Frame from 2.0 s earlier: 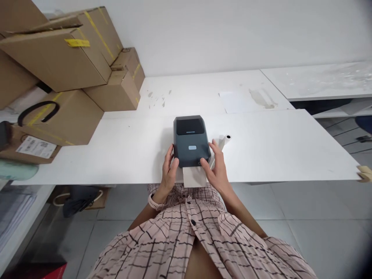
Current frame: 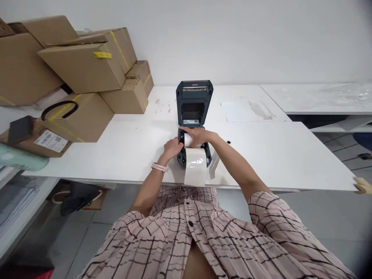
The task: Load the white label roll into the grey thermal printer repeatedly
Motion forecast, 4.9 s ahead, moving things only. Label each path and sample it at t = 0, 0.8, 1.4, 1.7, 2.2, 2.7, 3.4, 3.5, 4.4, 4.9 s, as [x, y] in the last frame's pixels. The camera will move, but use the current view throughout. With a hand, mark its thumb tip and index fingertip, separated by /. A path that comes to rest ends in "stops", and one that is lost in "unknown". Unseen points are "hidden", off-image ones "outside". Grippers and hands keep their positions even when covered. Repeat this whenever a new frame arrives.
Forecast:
grey thermal printer: [193, 125] [193, 126] [193, 126] [194, 126] [194, 126] [193, 125] [193, 125] [193, 125] [193, 141] [194, 143]
large white label roll: [191, 139] [211, 125] stops
small paper roll with black core: [228, 143] [228, 143] [223, 144] [192, 138] [189, 143] [192, 143] stops
left hand: [180, 144]/[180, 144] [179, 144]/[180, 145] [180, 144]/[181, 144] [180, 144]/[181, 143] [182, 143]/[182, 141] [187, 141]/[184, 136] [191, 156]/[180, 143] [192, 159]/[179, 145] [189, 154]/[175, 142] [194, 170]/[190, 180]
right hand: [191, 147]/[179, 127] [209, 130]/[210, 113] [224, 149]/[220, 145] [196, 141]/[190, 137] [193, 151]/[187, 150] [192, 170]/[189, 158] [217, 89]/[207, 81] [217, 86]/[204, 79] [204, 153]/[199, 141] [195, 154]/[191, 147]

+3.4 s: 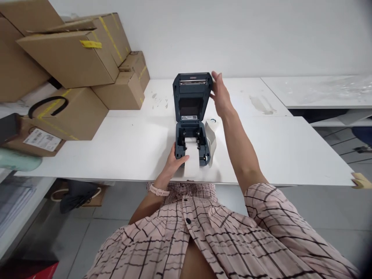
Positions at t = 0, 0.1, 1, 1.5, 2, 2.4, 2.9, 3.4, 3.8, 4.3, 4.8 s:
grey thermal printer: [192, 122] [191, 122] [192, 139] [192, 140] [193, 139] [192, 130] [191, 123] [192, 121] [192, 123] [192, 122] [193, 120]
small paper roll with black core: [191, 140] [191, 140] [191, 140] [191, 140] [191, 140] [191, 140] [191, 140] [190, 140] [223, 140] [231, 139] [231, 141]
left hand: [190, 154]/[178, 140] [190, 157]/[177, 142] [188, 152]/[173, 139] [193, 169]/[188, 178] [169, 152]/[171, 155] [184, 136]/[178, 128] [185, 141]/[177, 125] [181, 141]/[176, 125] stops
right hand: [217, 82]/[206, 73] [217, 78]/[203, 71] [203, 151]/[198, 139] [193, 152]/[190, 144] [200, 155]/[202, 138] [211, 98]/[216, 71] [198, 96]/[196, 87] [190, 142]/[186, 141] [224, 146]/[214, 140] [232, 143]/[227, 135] [211, 130]/[210, 120]

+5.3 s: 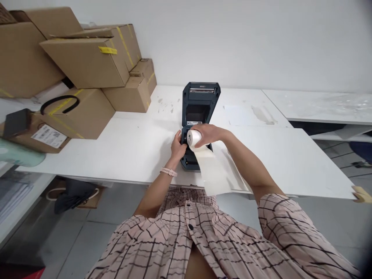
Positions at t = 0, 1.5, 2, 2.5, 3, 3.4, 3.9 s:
grey thermal printer: [199, 122] [198, 127] [201, 140] [199, 143] stops
left hand: [186, 145]/[181, 129] [195, 155]/[185, 141] [179, 153]/[172, 145] [191, 152]/[177, 140] [196, 175]/[191, 183] [199, 178]/[194, 184] [180, 158]/[180, 154]
right hand: [196, 147]/[191, 133] [226, 88]/[221, 77] [219, 136]/[207, 129] [210, 152]/[206, 146] [212, 151]/[204, 149] [206, 155]/[202, 147] [205, 159]/[205, 148]

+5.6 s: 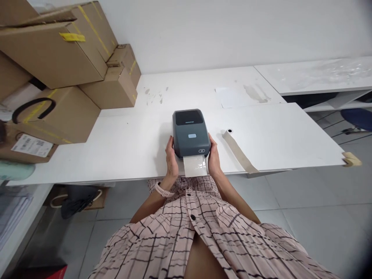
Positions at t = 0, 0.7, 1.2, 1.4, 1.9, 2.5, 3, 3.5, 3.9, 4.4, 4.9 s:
grey thermal printer: [191, 133] [187, 114] [188, 113] [188, 112] [188, 116] [189, 115] [188, 115] [190, 114] [189, 115] [188, 114] [190, 122]
large white label roll: hidden [188, 130] [187, 131] [192, 127] [212, 115] stops
small paper roll with black core: [228, 133] [228, 133] [228, 133] [228, 133] [228, 133] [227, 135] [187, 132] stops
right hand: [215, 144]/[209, 133] [194, 99]/[200, 81] [188, 139]/[178, 124] [196, 137]/[181, 116] [208, 121]/[208, 109] [227, 140]/[222, 137] [187, 134]/[181, 130] [195, 154]/[187, 150] [194, 157]/[188, 152] [213, 149]/[202, 139] [211, 88]/[199, 80]

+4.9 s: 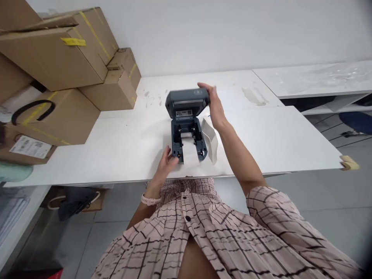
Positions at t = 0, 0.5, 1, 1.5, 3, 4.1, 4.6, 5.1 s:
grey thermal printer: [188, 124] [188, 135] [188, 136] [188, 135] [187, 116] stops
small paper roll with black core: [187, 136] hidden hidden hidden [186, 135] [211, 130] [207, 129] [206, 131]
left hand: [176, 155]/[168, 143] [182, 145]/[175, 134] [177, 160]/[178, 166] [190, 168]/[185, 177] [179, 138]/[172, 122] [176, 139]/[172, 124] stops
right hand: [208, 91]/[197, 83] [199, 145]/[206, 131] [196, 148]/[206, 132] [195, 150]/[197, 131] [189, 124]/[184, 122] [215, 134]/[208, 131] [208, 132]/[202, 128] [208, 133]/[201, 129]

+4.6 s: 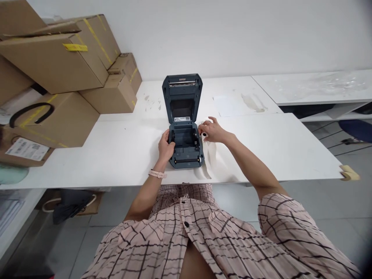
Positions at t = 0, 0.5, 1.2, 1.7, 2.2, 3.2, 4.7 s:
grey thermal printer: [184, 124] [184, 124] [184, 125] [184, 124] [184, 124] [184, 124] [186, 141]
large white label roll: [207, 122] [207, 122] [208, 126] [195, 126] [182, 139] [182, 140] hidden
right hand: [206, 139]/[200, 135] [206, 140]/[199, 135] [210, 135]/[202, 122] [199, 135]/[192, 123] [183, 146]/[177, 134] [191, 148]/[186, 136] [194, 154]/[203, 137]

